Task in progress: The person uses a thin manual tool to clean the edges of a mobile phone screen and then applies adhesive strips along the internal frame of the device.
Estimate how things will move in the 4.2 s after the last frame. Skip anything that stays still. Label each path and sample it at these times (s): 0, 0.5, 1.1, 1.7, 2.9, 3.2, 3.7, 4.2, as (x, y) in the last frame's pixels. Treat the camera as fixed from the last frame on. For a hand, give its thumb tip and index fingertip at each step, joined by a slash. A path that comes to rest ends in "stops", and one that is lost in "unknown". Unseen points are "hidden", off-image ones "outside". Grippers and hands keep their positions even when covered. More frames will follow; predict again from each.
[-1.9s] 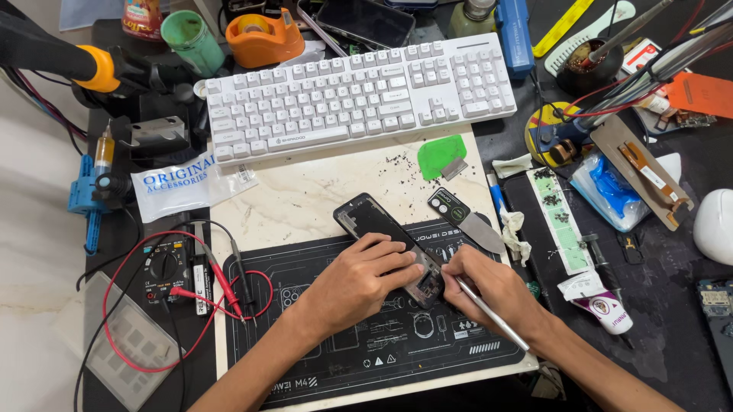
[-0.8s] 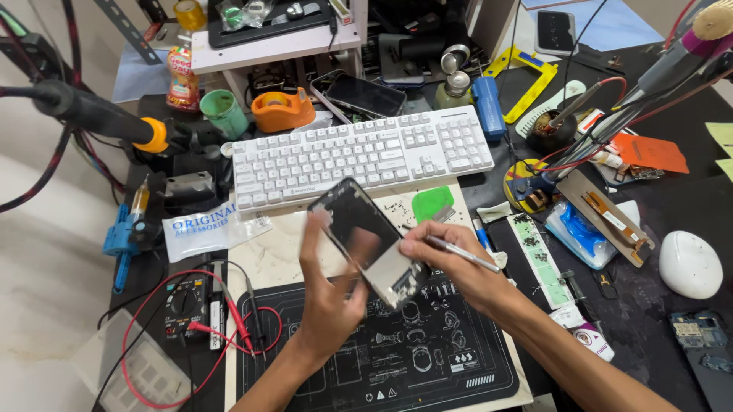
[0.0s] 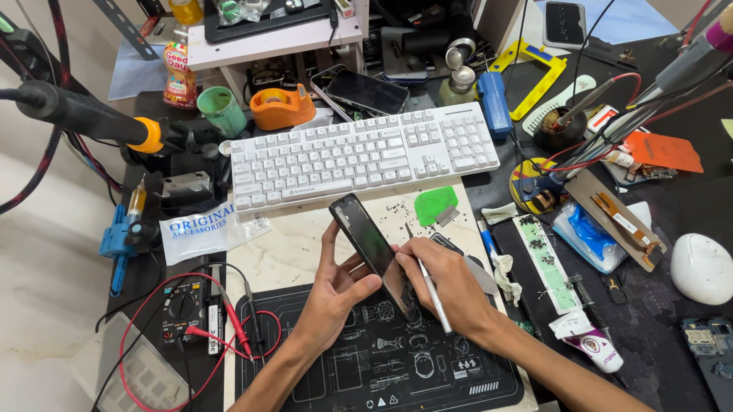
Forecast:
thin silver craft knife: (429, 282) (425, 284) (428, 283) (437, 265) (447, 257) (440, 271) (426, 287) (431, 275)
right hand: (401, 259)/(403, 255) (402, 266)/(404, 255) (402, 260)/(410, 255) (410, 240)/(423, 246) (402, 256)/(404, 265) (403, 259)/(403, 260) (403, 267)/(408, 259) (408, 264)/(418, 261)

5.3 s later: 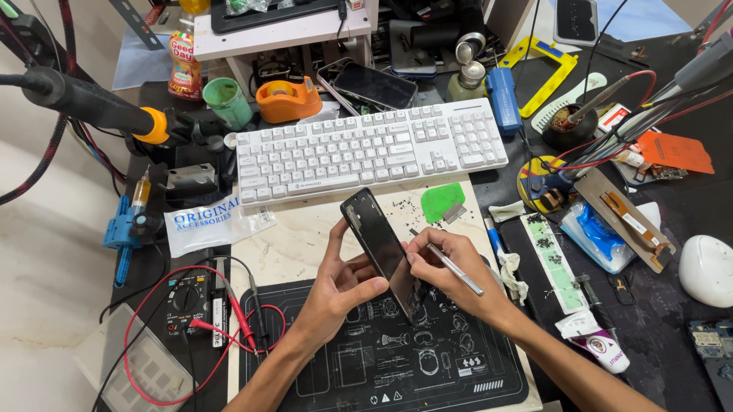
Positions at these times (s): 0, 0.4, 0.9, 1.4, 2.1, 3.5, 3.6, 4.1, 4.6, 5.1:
thin silver craft knife: (448, 262) (449, 263) (455, 258) (447, 266) (450, 263) (448, 264) (448, 263) (450, 262) (448, 266) (463, 259)
left hand: (383, 284)/(356, 212) (381, 283)/(358, 213) (375, 279)/(355, 213) (387, 288)/(363, 214) (380, 283)/(356, 213) (382, 287)/(361, 216) (382, 287)/(361, 216) (380, 283)/(358, 216) (383, 282)/(359, 216) (367, 274)/(355, 217)

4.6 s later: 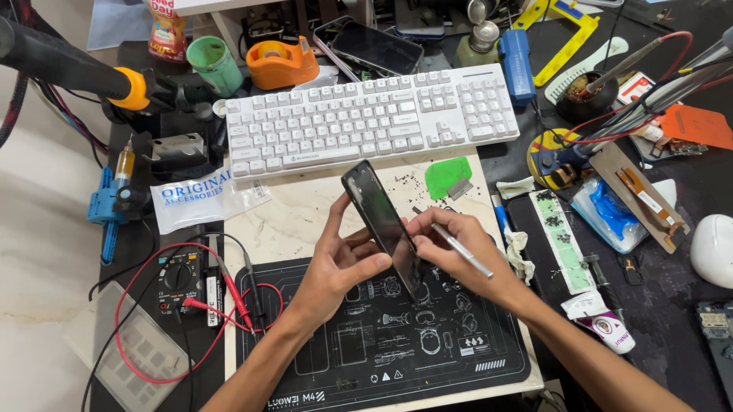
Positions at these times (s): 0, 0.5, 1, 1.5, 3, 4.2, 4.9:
black phone frame: (383, 227) (381, 228) (376, 226) (421, 219) (532, 268) stops
thin silver craft knife: (454, 243) (469, 234) (452, 251) hidden (443, 243) stops
white computer mouse: (715, 251) (715, 251) (715, 251) (715, 251) outside stops
left hand: (385, 259)/(360, 189) (369, 251)/(356, 190) (363, 244)/(362, 181) (416, 243)/(432, 209) (521, 288)/(544, 250) stops
right hand: (412, 240)/(408, 237) (423, 235)/(417, 239) (432, 231)/(436, 220) (519, 230)/(518, 207) (701, 243)/outside (706, 247)/outside (704, 241)/outside

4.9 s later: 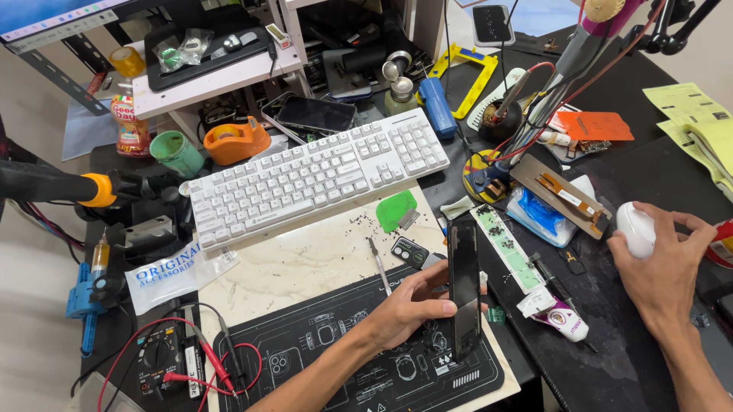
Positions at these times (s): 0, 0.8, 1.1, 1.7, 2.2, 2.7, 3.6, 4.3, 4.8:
black phone frame: (464, 287) (440, 262) (403, 244) (373, 240) (356, 238) (348, 242) (319, 252) (328, 255) (331, 256)
blue electric glue remover: (436, 108) (436, 108) (436, 108) (436, 108) (424, 106) (426, 104) (448, 301) (454, 294) (455, 298)
left hand: (451, 310)/(475, 269) (423, 277)/(462, 254) (376, 250)/(422, 245) (341, 238)/(391, 242) (327, 239)/(378, 238) (321, 246)/(361, 236) (289, 252)/(340, 249) (314, 257)/(339, 247) (317, 259)/(342, 249)
right hand: (615, 235)/(642, 211) (615, 239)/(635, 217) (616, 229)/(645, 213) (556, 203)/(560, 208) (424, 107)/(437, 90) (415, 102)/(439, 83) (426, 300)/(420, 283) (427, 318)/(430, 270) (430, 325)/(432, 272)

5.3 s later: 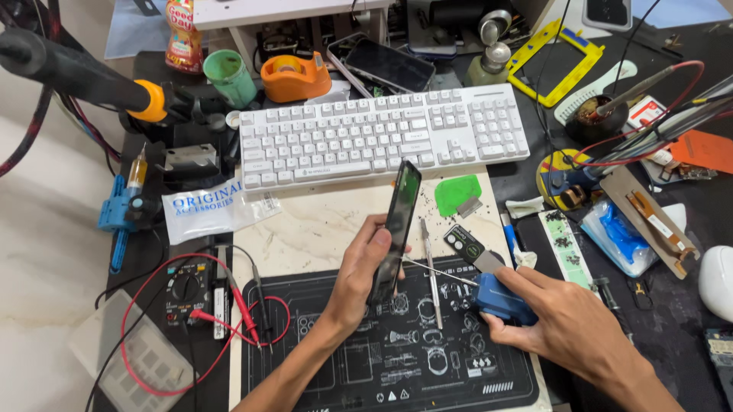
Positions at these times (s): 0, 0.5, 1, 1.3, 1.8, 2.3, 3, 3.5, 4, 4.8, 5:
black phone frame: (395, 232) (392, 228) (390, 226) (385, 222) (377, 227) (379, 228) (391, 231) (392, 233) (392, 231) (389, 236) (396, 241)
blue electric glue remover: (519, 304) (520, 304) (520, 304) (519, 306) (523, 300) (530, 285) (527, 306) (527, 306) (525, 309) (540, 275) (531, 274)
left hand: (381, 235)/(403, 227) (376, 228)/(400, 223) (374, 229)/(399, 222) (365, 224)/(394, 220) (342, 220)/(400, 230) (341, 220)/(406, 230) (368, 236)/(399, 223) (367, 235)/(396, 217) (371, 238)/(396, 228) (353, 224)/(417, 232) (360, 230)/(427, 241)
right hand: (482, 325)/(492, 271) (481, 322)/(496, 270) (481, 323)/(495, 272) (482, 326)/(495, 274) (495, 325)/(510, 270) (499, 303)/(521, 257) (496, 332)/(507, 276) (496, 330)/(507, 275) (498, 335)/(507, 283) (508, 275)/(539, 250) (500, 270)/(535, 253)

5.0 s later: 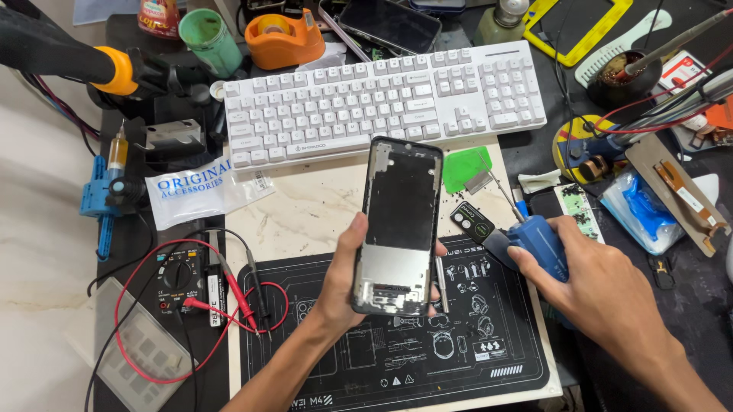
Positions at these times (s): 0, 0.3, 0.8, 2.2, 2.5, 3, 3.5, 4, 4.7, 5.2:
black phone frame: (397, 227) (401, 237) (403, 232) (407, 223) (403, 218) (405, 221) (415, 223) (393, 215) (379, 211) (389, 212)
blue electric glue remover: (546, 257) (538, 258) (540, 256) (563, 271) stops
left hand: (357, 216)/(431, 225) (370, 241)/(392, 188) (379, 236)/(397, 188) (414, 254)/(411, 213) (411, 251)/(407, 206) (415, 254)/(411, 214) (413, 262)/(417, 211) (399, 250)/(395, 189) (387, 240)/(377, 177) (396, 246)/(392, 191)
right hand: (511, 253)/(550, 233) (508, 257)/(551, 244) (501, 252)/(551, 227) (430, 226)/(435, 222) (426, 224)/(426, 225) (430, 230)/(443, 228) (435, 241)/(450, 227) (456, 213)/(469, 211) (452, 213)/(452, 203) (419, 227)/(421, 232)

